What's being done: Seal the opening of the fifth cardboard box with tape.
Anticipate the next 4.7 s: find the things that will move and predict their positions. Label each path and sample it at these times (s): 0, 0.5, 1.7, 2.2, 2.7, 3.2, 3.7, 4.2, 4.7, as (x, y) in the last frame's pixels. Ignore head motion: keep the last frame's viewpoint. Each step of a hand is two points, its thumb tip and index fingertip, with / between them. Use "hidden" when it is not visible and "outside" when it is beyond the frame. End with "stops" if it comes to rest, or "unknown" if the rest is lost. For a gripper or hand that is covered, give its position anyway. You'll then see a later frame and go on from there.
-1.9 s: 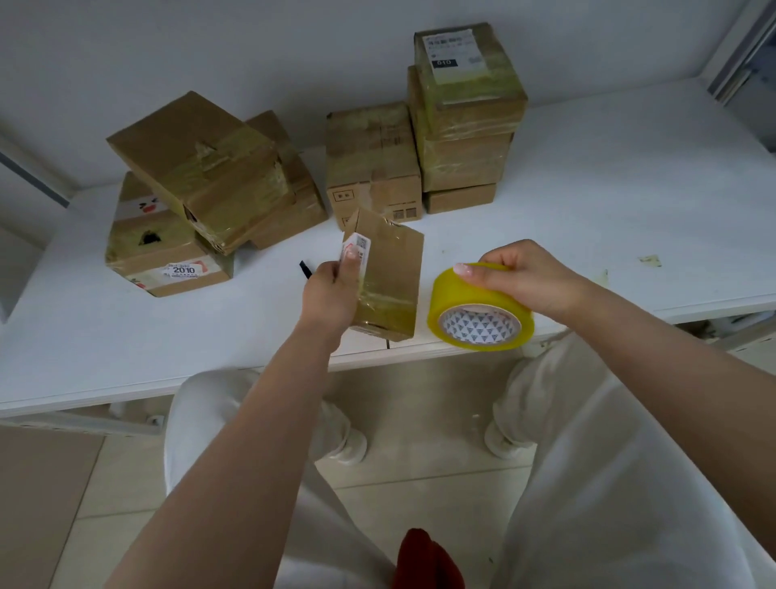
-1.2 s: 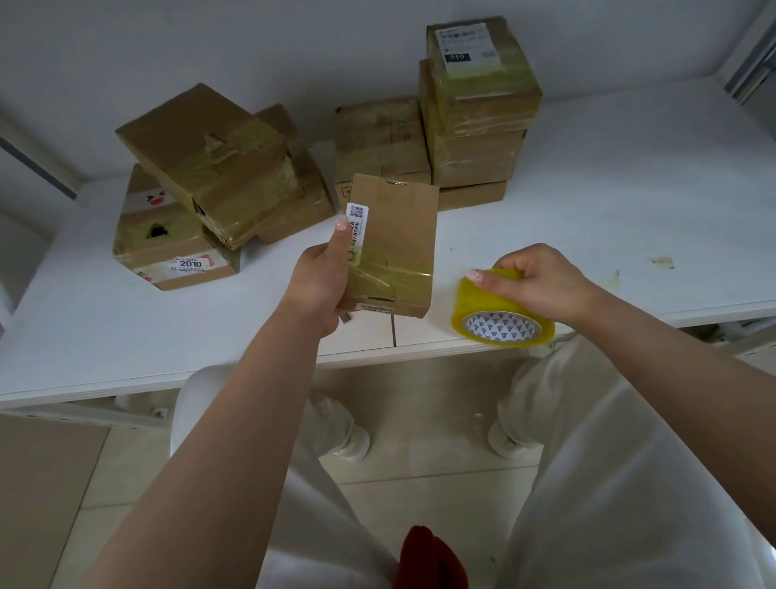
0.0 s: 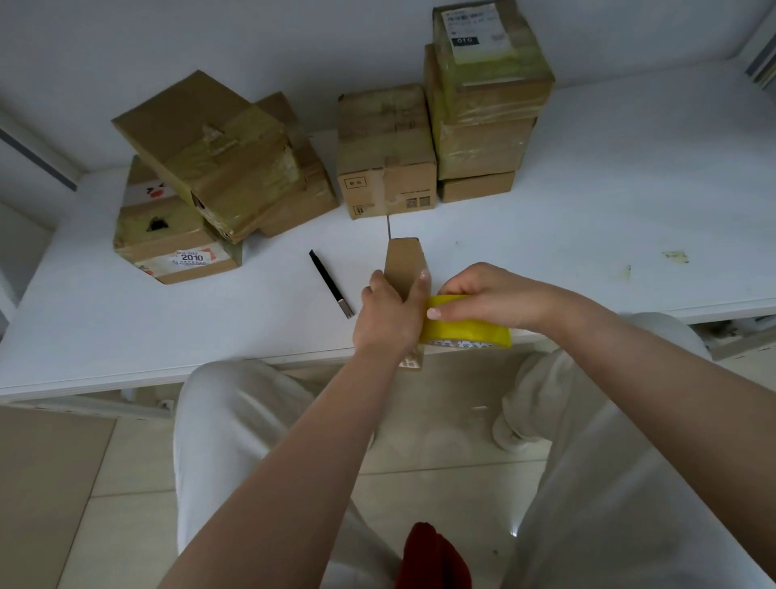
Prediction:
small flat cardboard box with white labels: (406, 291) (401, 295) (414, 257) (433, 302) (412, 296) (406, 286) (404, 267) (423, 281) (412, 286)
yellow tape roll: (467, 323) (471, 324) (501, 313) (499, 326) (469, 337) (528, 328) (521, 315) (519, 329) (534, 332)
left hand: (424, 270)/(389, 277) (393, 266)/(382, 275) (374, 240)/(405, 253) (410, 264)/(415, 276) (414, 278)/(384, 288) (378, 255)/(393, 278) (366, 240)/(386, 241) (391, 253)/(404, 268) (414, 289)/(403, 274)
right hand: (423, 310)/(445, 319) (455, 306)/(475, 316) (477, 266)/(488, 291) (446, 301)/(485, 312) (444, 314)/(451, 321) (485, 292)/(507, 313) (480, 284)/(498, 299) (474, 298)/(493, 313) (476, 299)/(482, 298)

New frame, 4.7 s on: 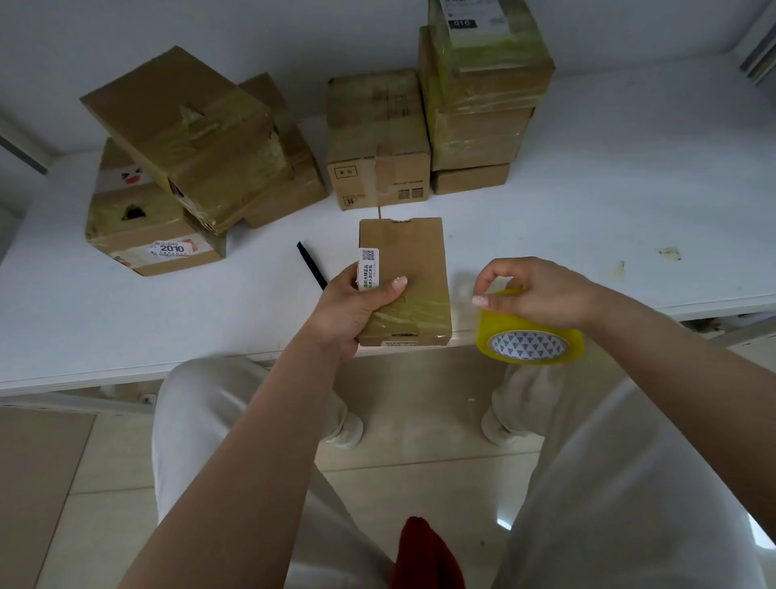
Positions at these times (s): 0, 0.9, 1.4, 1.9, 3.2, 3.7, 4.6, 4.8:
small flat cardboard box with white labels: (404, 281) (418, 292) stops
yellow tape roll: (529, 330) (514, 314) (517, 318) (538, 320) (561, 311) (565, 313) (570, 314) (567, 307)
black utility knife: (315, 270) (321, 273) (321, 273) (439, 296) (446, 277) (420, 272) (334, 271) (334, 271)
left hand: (407, 285)/(395, 269) (325, 270)/(300, 262) (329, 281)/(323, 273) (436, 297)/(439, 326) (463, 290)/(431, 285) (460, 292)/(410, 279) (473, 275)/(428, 247) (536, 255)/(502, 263)
right hand: (470, 295)/(476, 294) (456, 284)/(468, 289) (457, 284)/(470, 289) (482, 279)/(490, 285) (522, 258)/(526, 270) (522, 258)/(524, 270) (520, 259)/(529, 277) (521, 256)/(526, 266)

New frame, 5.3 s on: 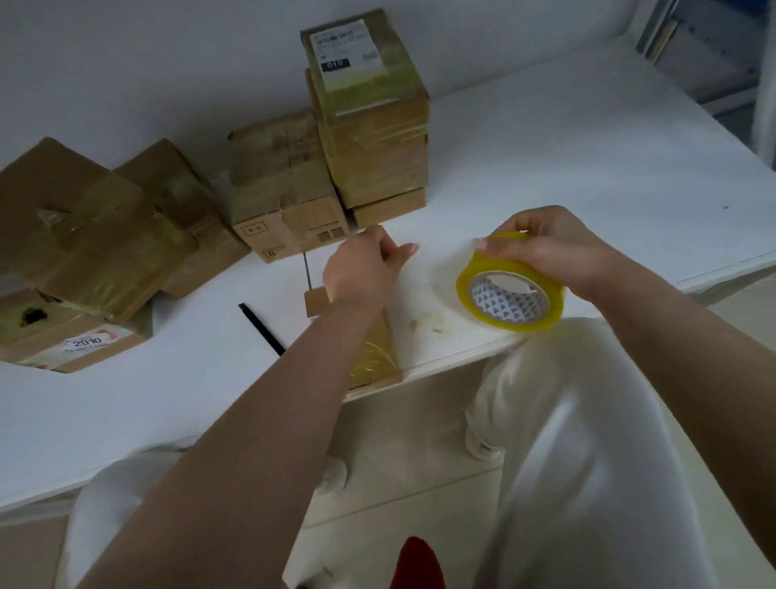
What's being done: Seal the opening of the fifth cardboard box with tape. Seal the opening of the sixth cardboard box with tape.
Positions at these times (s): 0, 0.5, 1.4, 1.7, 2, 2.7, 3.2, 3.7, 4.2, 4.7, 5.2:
small flat cardboard box with white labels: (364, 340) (364, 340) (338, 317) (292, 266) (282, 229) (277, 144) stops
cardboard box with a triangular tear: (79, 228) (79, 228) (79, 228) (79, 228) (79, 228) (79, 228) (80, 232) (140, 243) (334, 317) (346, 321) (339, 322)
left hand: (412, 238)/(392, 254) (429, 262)/(403, 263) (316, 331)/(308, 351) (273, 274)/(267, 287) (250, 230)/(240, 240) (184, 253)/(196, 250) (8, 269)/(4, 296) (116, 336)/(92, 316) (286, 377)/(271, 350) (312, 377)/(288, 355) (345, 410)/(325, 351)
right hand: (468, 244)/(483, 248) (451, 248)/(477, 255) (351, 320)/(376, 321) (323, 259)/(329, 273) (309, 232)/(320, 247) (289, 191)/(299, 184) (106, 192)/(155, 169) (186, 224)/(191, 242) (386, 317)/(390, 327) (401, 338)/(407, 329) (382, 398)/(373, 345)

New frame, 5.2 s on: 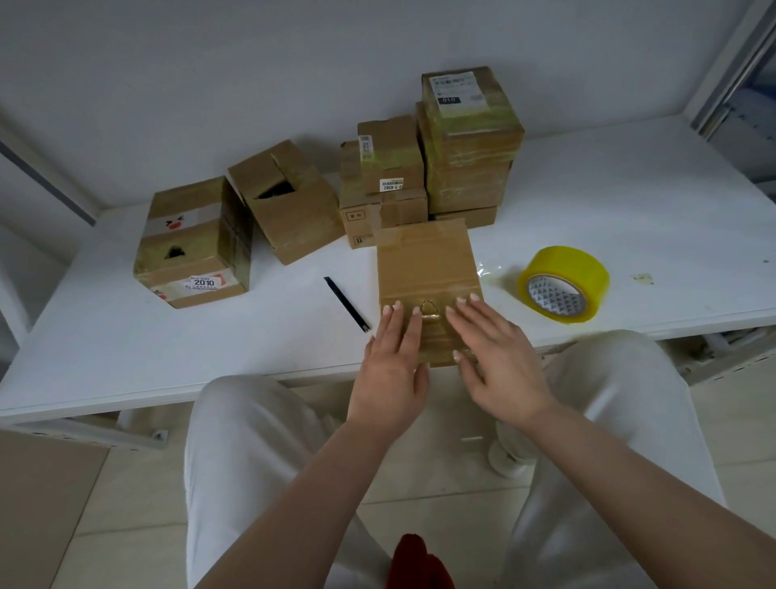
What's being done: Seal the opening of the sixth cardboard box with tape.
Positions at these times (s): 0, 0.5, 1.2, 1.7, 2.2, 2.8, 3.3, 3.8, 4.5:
left hand: (421, 361)/(414, 309) (424, 364)/(422, 312) (412, 369)/(413, 327) (427, 339)/(423, 322) (432, 330)/(427, 325) (436, 336)/(411, 311) (422, 319)/(419, 323) (421, 307)/(420, 307) (414, 295)/(422, 295)
right hand: (458, 351)/(452, 312) (449, 373)/(438, 323) (453, 358)/(448, 329) (447, 354)/(445, 332) (443, 365)/(436, 332) (449, 365)/(435, 330) (463, 362)/(437, 333) (462, 359)/(438, 329) (460, 345)/(439, 311)

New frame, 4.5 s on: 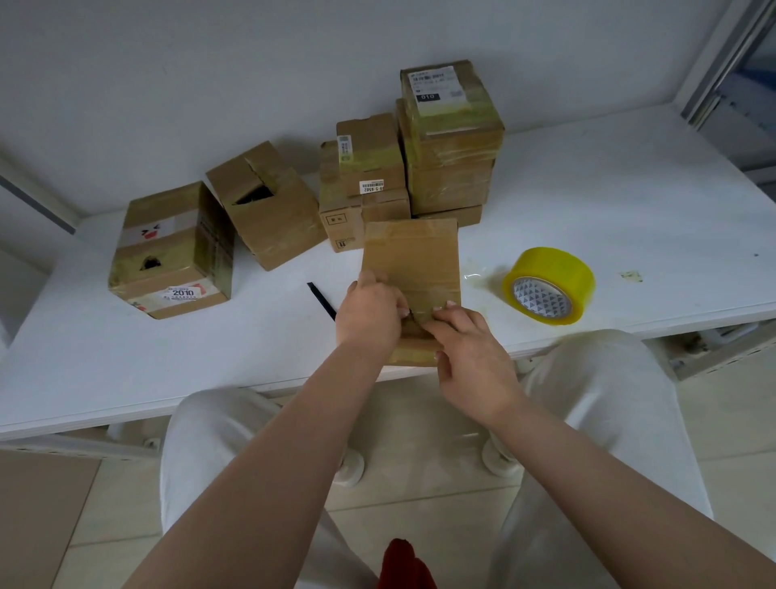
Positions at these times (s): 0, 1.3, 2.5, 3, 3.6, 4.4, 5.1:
yellow tape roll: (549, 285) (549, 285) (587, 284) (550, 306) (503, 295) (494, 292) (521, 305)
left hand: (395, 302)/(403, 302) (427, 332)/(415, 287) (451, 339)/(415, 274) (405, 246)/(411, 277) (393, 287)/(373, 297) (453, 343)/(426, 271) (431, 299)/(397, 262)
right hand: (442, 353)/(420, 318) (461, 311)/(449, 289) (526, 250)/(530, 248) (480, 285)/(473, 284) (436, 284)/(450, 283) (423, 281)/(445, 277) (453, 284)/(467, 281)

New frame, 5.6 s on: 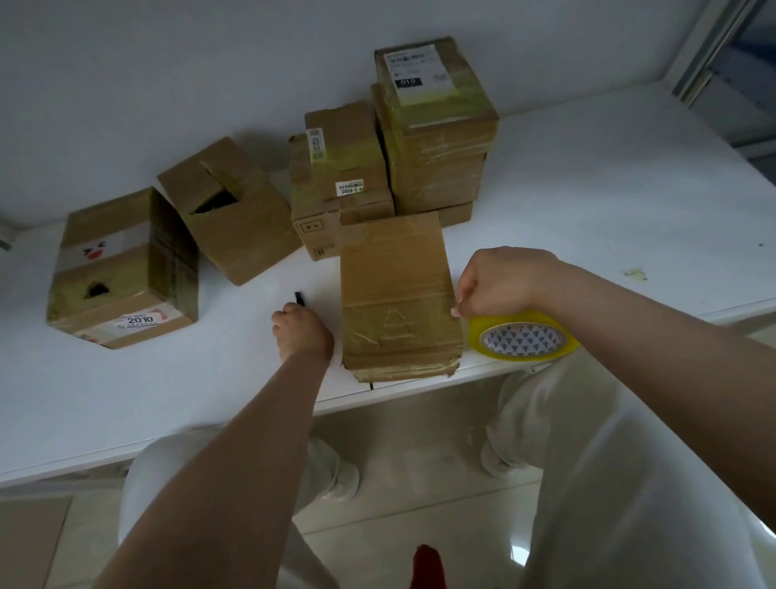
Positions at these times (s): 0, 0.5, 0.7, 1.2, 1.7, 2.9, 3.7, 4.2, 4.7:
yellow tape roll: (523, 329) (525, 332) (517, 327) (519, 339) (524, 347) (513, 337) (559, 324) (543, 337) (514, 346)
black utility knife: (306, 313) (334, 308) (407, 332) (423, 324) (429, 325) (309, 362) stops
left hand: (308, 327)/(289, 314) (347, 291)/(355, 319) (408, 319)/(401, 354) (420, 315)/(412, 335) (426, 315)/(417, 333) (418, 257)/(419, 296) (314, 301)/(298, 335) (331, 317)/(319, 348) (350, 333)/(331, 364)
right hand: (447, 306)/(458, 308) (461, 297)/(462, 305) (455, 289)/(459, 294) (467, 294)/(455, 304) (474, 293)/(458, 304) (451, 277)/(442, 289) (499, 292)/(517, 299) (490, 302)/(508, 307) (467, 305)/(483, 311)

